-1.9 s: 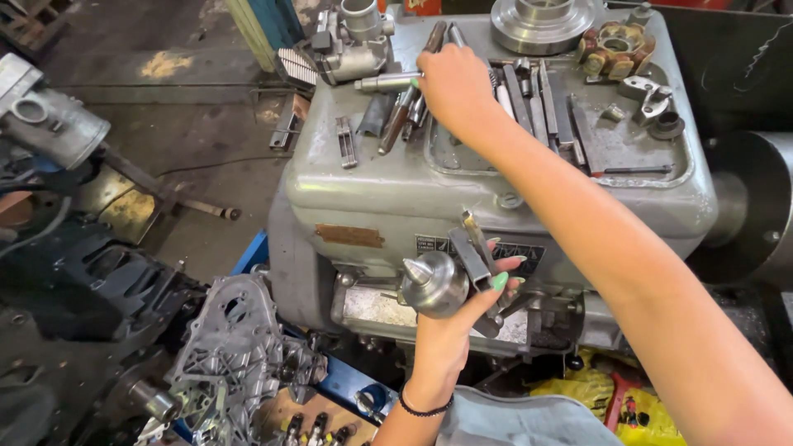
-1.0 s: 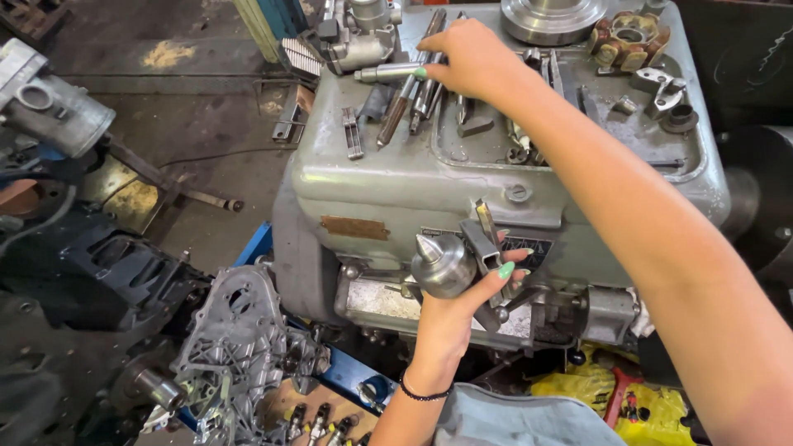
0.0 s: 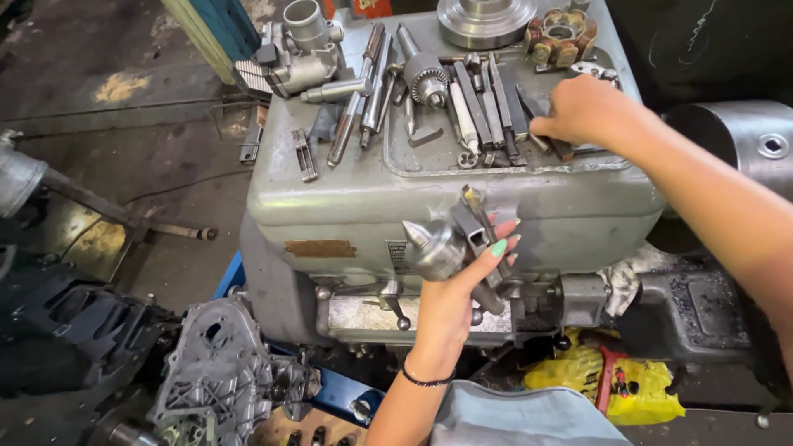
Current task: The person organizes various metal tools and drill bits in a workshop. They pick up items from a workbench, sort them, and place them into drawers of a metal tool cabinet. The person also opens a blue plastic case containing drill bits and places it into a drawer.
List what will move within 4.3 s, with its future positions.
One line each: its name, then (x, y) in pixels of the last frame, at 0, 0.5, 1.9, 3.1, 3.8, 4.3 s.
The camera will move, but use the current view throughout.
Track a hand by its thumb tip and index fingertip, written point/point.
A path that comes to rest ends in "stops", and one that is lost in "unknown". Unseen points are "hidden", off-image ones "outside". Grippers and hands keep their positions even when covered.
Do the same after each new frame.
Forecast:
steel live center bunched with tool bits: (446, 249) (462, 235) (425, 293) hidden hidden hidden
long square steel tool bit: (548, 128) (523, 179) (476, 348) hidden hidden hidden
left hand: (499, 248)/(495, 217) (514, 223)/(506, 193) (487, 276)/(472, 248) unknown
right hand: (531, 125)/(575, 135) (526, 196)/(542, 208) (509, 148)/(487, 145) outside unknown

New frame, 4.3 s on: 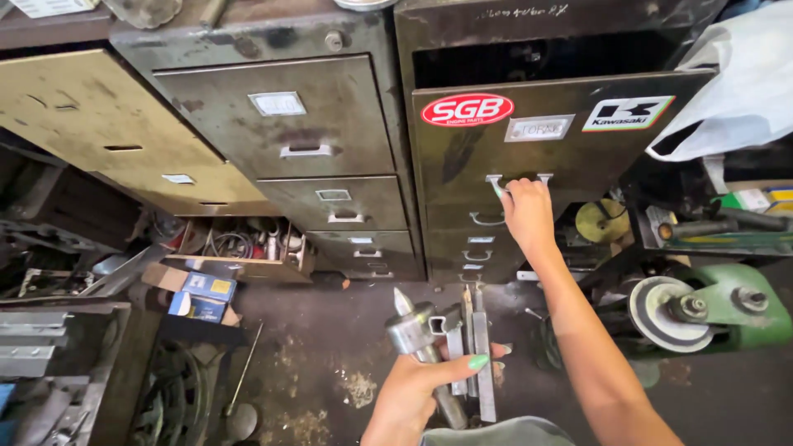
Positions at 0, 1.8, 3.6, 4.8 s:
steel live center bunched with tool bits: (421, 337) (553, 331) hidden hidden
olive cabinet drawer with stickers: (533, 151) (572, 444) hidden hidden
left hand: (484, 358)/(494, 353) (522, 372)/(514, 339) outside unknown
right hand: (503, 193)/(510, 199) (723, 421)/(728, 421) outside unknown

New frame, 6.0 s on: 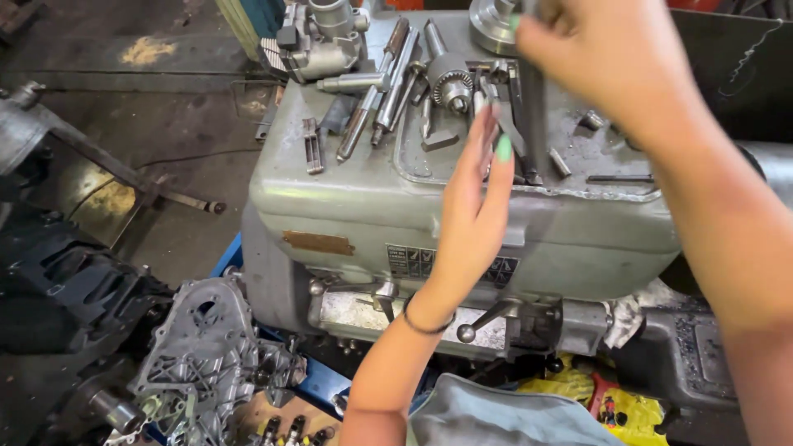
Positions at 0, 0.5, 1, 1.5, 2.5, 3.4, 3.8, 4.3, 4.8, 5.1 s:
bundle of steel lathe tool bits: (496, 130) (447, 180) (450, 185) (456, 176) (488, 175) (516, 250) (508, 259) (508, 262) (512, 243) (524, 234)
thick black rectangular steel bar: hidden hidden hidden hidden (542, 104) (542, 104) (542, 104) (559, 114) (558, 129) (572, 127)
left hand: (504, 153)/(485, 105) (431, 172)/(457, 147) (435, 162)/(445, 142) (457, 171)/(461, 142) (462, 158)/(497, 139) (499, 233)/(537, 219) (495, 247)/(525, 238) (494, 247)/(522, 238) (452, 213)/(526, 209) (482, 206)/(539, 204)
right hand: (527, 29)/(549, 48) (491, 112)/(533, 123) (510, 110)/(545, 117) (503, 102)/(513, 119) (519, 165)/(518, 163) (521, 109)/(552, 110) (547, 154)/(544, 66) (543, 167)/(531, 50) (563, 179)/(553, 90) (587, 183)/(609, 84)

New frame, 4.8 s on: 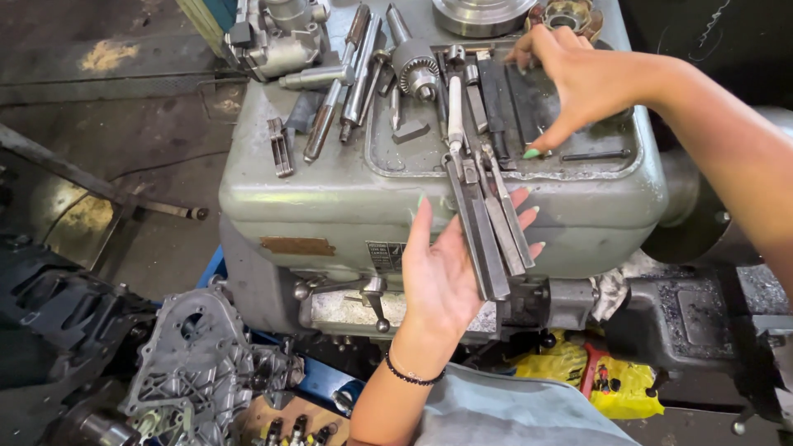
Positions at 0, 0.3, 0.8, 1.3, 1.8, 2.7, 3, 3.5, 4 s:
bundle of steel lathe tool bits: (488, 225) (499, 215) (498, 232) (471, 231) (459, 235) (455, 238) (454, 241) (440, 235) (444, 244)
thick black rectangular steel bar: (525, 105) (536, 102) (469, 238) (442, 257) (435, 259) (438, 265) (438, 267) (439, 264) (430, 272)
dark lathe tool holder with pale tip: (493, 99) (493, 99) (493, 99) (490, 103) (504, 109) (433, 239) (431, 241) (417, 226) (421, 246)
short square steel tool bit: (477, 109) (477, 109) (477, 109) (477, 109) (477, 109) (477, 109) (470, 101) (463, 166) (454, 248)
left hand: (426, 200)/(499, 189) (455, 190)/(513, 183) (436, 191)/(485, 186) (423, 207)/(484, 185) (433, 211)/(477, 190) (449, 217)/(471, 206) (455, 221)/(479, 209) (450, 216)/(482, 203) (447, 228)/(469, 213)
right hand: (536, 155)/(520, 65) (558, 158)/(572, 54) (500, 307)/(465, 203) (479, 87)/(516, 93) (489, 88)/(527, 111) (463, 164)/(475, 166) (470, 111)/(494, 105) (463, 232)/(482, 234) (451, 123)/(436, 116)

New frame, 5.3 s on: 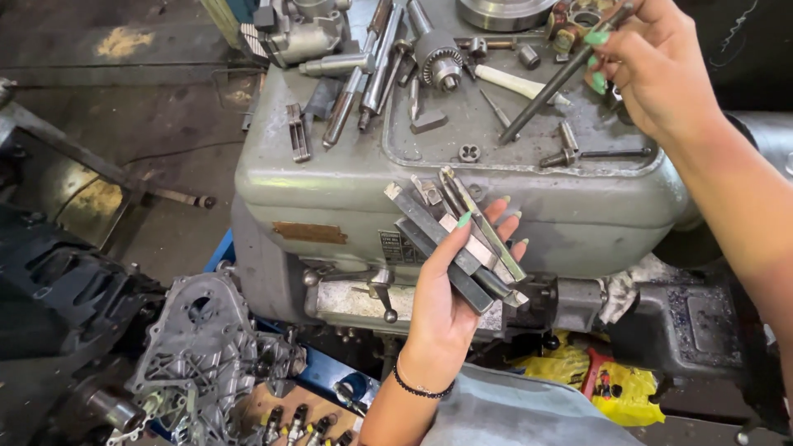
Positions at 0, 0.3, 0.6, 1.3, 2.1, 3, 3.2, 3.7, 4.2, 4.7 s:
bundle of steel lathe tool bits: (461, 240) (468, 243) (470, 245) (468, 247) (465, 244) (438, 254) (437, 245) (432, 246) (444, 246) (457, 250)
thick black rectangular steel bar: (449, 266) (454, 267) (455, 270) (455, 271) (455, 265) (426, 278) (425, 267) (420, 268) (430, 268) (442, 272)
dark lathe tool holder with pale tip: (442, 237) (449, 236) (451, 239) (448, 233) (444, 228) (417, 246) (415, 236) (410, 240) (419, 237) (433, 239)
long dark round boring bar: (564, 74) (561, 83) (576, 93) (511, 261) (489, 230) (434, 266) (435, 258) (432, 253) (458, 253) (474, 263)
small steel bit with yellow label: (428, 123) (428, 123) (428, 123) (428, 123) (428, 123) (413, 123) (418, 125) (457, 163) (460, 233) (472, 237)
left hand: (470, 225)/(490, 209) (477, 226)/(500, 211) (477, 229)/(503, 212) (478, 231)/(503, 214) (465, 219)/(511, 209) (447, 239)/(467, 218) (446, 232)/(471, 209) (441, 228)/(453, 204) (455, 231)/(469, 212) (471, 235)/(482, 226)
right hand: (595, 40)/(606, 15) (596, 47)/(604, 30) (600, 67)/(625, 50) (557, 327)/(551, 317) (538, 255)/(558, 258) (447, 112)/(422, 112) (443, 125)/(415, 100) (476, 169)/(463, 156) (498, 263)/(467, 227) (503, 259)/(490, 231)

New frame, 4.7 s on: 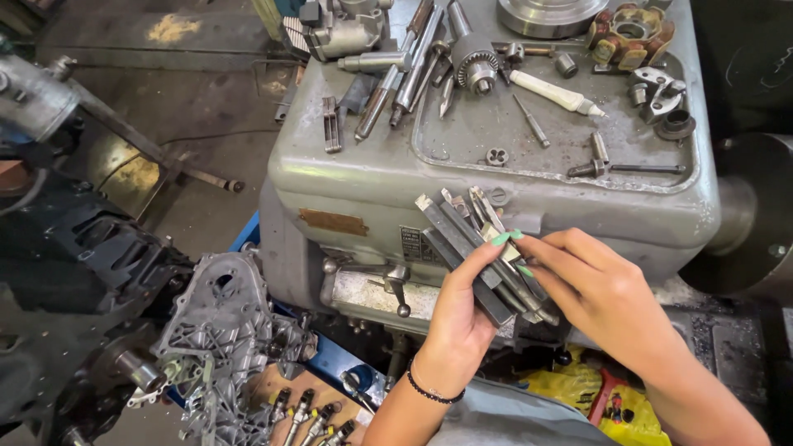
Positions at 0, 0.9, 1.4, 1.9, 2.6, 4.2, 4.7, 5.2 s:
bundle of steel lathe tool bits: (486, 258) (471, 431) outside hidden outside outside stops
thick black rectangular steel bar: (468, 278) outside outside hidden hidden hidden hidden hidden
long dark round boring bar: (506, 273) outside outside hidden hidden hidden hidden hidden
small steel bit with yellow label: (503, 245) (485, 440) outside hidden hidden hidden hidden hidden
left hand: (501, 243)/(513, 235) (491, 444)/(488, 420) outside unknown
right hand: (533, 271)/(522, 242) (499, 401)/(468, 370) outside unknown

